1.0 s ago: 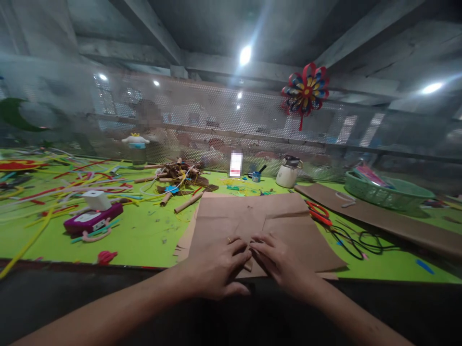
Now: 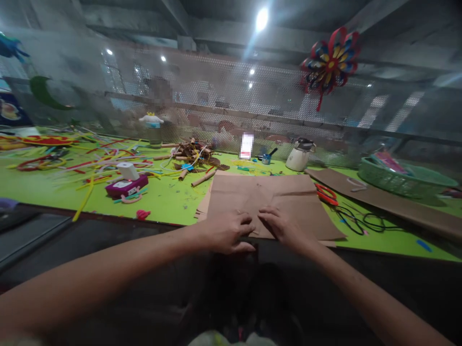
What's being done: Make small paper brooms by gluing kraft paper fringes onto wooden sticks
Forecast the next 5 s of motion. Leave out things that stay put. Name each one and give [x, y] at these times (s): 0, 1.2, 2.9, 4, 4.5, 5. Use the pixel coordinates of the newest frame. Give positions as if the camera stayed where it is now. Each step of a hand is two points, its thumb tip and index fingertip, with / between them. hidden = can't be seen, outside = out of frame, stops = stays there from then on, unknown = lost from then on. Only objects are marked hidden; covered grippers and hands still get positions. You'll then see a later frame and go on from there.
small folded kraft paper piece: [257, 227] [257, 206] [258, 198] [255, 207] [251, 200] [259, 219]
large kraft paper sheet: [269, 202] [269, 202] [269, 202] [279, 200] [288, 203] [287, 209]
left hand: [255, 253]/[255, 234] [236, 240]/[246, 231] [251, 223]/[253, 223] [247, 214]/[251, 213] [244, 203]/[251, 203] [247, 228]/[255, 222]
right hand: [266, 225]/[257, 221] [256, 249]/[247, 232] [272, 220]/[264, 212] [265, 217]/[259, 203] [335, 195]/[327, 199] [317, 187]/[319, 190]

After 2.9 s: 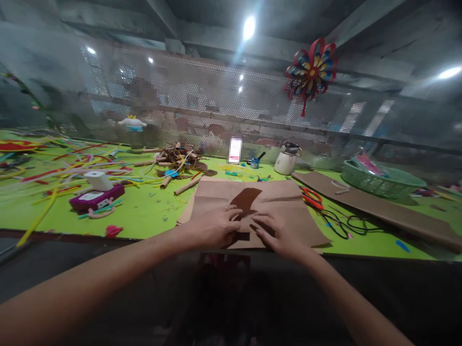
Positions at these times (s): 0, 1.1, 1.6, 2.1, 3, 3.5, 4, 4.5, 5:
small folded kraft paper piece: [244, 207] [241, 216] [237, 208] [245, 229] [245, 223] [245, 222] [246, 230] stops
red and black utility knife: hidden hidden hidden hidden [286, 222] [286, 221] [286, 244] [285, 259] [286, 260]
large kraft paper sheet: [266, 207] [263, 210] [272, 213] [271, 219] [266, 223] stops
left hand: [236, 234]/[239, 234] [233, 225]/[237, 223] [229, 212]/[237, 211] [232, 240]/[241, 233] [231, 239]/[237, 233] [230, 240]/[235, 234] [244, 226]/[242, 226] [241, 225]/[249, 223] [241, 225]/[249, 223]
right hand: [259, 230]/[251, 221] [252, 226]/[245, 212] [320, 200]/[313, 204] [303, 191]/[306, 194] [293, 229]/[283, 222] [291, 229]/[282, 223] [288, 251]/[275, 243] [288, 262]/[274, 255] [290, 267]/[275, 255]

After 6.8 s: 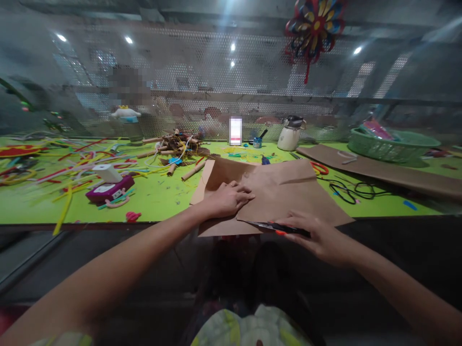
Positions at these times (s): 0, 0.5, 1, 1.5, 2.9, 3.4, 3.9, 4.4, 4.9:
small folded kraft paper piece: [255, 206] [255, 207] [253, 206] [252, 207] [251, 199] [251, 197] [249, 196] [254, 197] [251, 167]
red and black utility knife: [280, 229] [272, 239] [321, 158] [322, 173] stops
left hand: [249, 200]/[256, 198] [249, 201]/[255, 198] [248, 198]/[254, 196] [246, 198]/[251, 196] [242, 186]/[243, 187] [252, 170]/[250, 166] [254, 177]/[253, 179] [249, 172]/[251, 168] [247, 163]/[248, 160]
right hand: [286, 235]/[273, 226] [288, 247]/[271, 237] [319, 166]/[319, 161] [290, 185]/[282, 178] [265, 205]/[252, 205] [265, 210]/[251, 208] [263, 210]/[252, 206] [266, 190]/[253, 184] [256, 174]/[250, 174]

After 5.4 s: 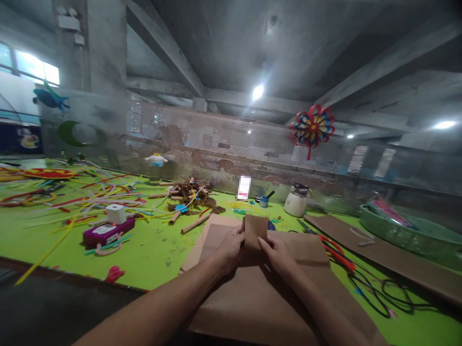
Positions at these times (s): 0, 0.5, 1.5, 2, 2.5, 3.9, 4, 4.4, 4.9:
small folded kraft paper piece: [255, 235] [255, 238] [254, 236] [256, 237] [260, 235] [262, 229] stops
left hand: [256, 236]/[259, 225] [253, 226]/[257, 224] [257, 232]/[258, 229] [258, 232]/[261, 230] [264, 243]/[260, 254] [263, 241]/[258, 254] [263, 242]/[258, 253] [264, 241]/[260, 251] [261, 241]/[261, 251]
right hand: [258, 238]/[255, 244] [258, 241]/[254, 244] [260, 241]/[262, 251] [260, 242]/[253, 244] [265, 238]/[259, 243] [262, 243]/[261, 249] stops

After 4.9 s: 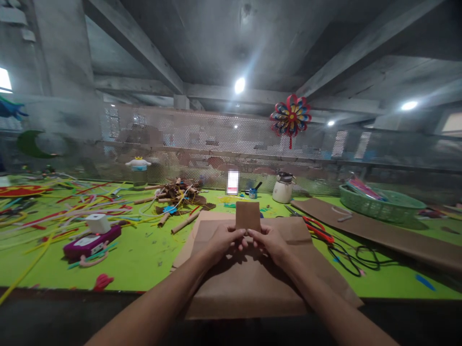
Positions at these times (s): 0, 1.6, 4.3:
small folded kraft paper piece: [248, 216] [244, 244] [252, 255]
left hand: [247, 231]/[248, 240] [243, 247]/[240, 248] [247, 264]/[251, 253]
right hand: [248, 231]/[251, 237] [254, 249]/[264, 260] outside

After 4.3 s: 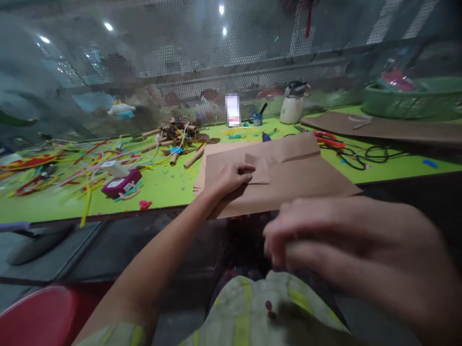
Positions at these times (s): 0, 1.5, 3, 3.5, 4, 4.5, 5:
red and black utility knife: [331, 143] hidden [282, 155] [284, 156] [281, 157] [285, 169] [280, 174]
right hand: [292, 235]/[280, 224] [317, 147]/[311, 149] [294, 164]/[286, 159] [297, 163]/[288, 160] [292, 166]/[279, 162] [295, 176]/[286, 176] [289, 181]/[278, 177]

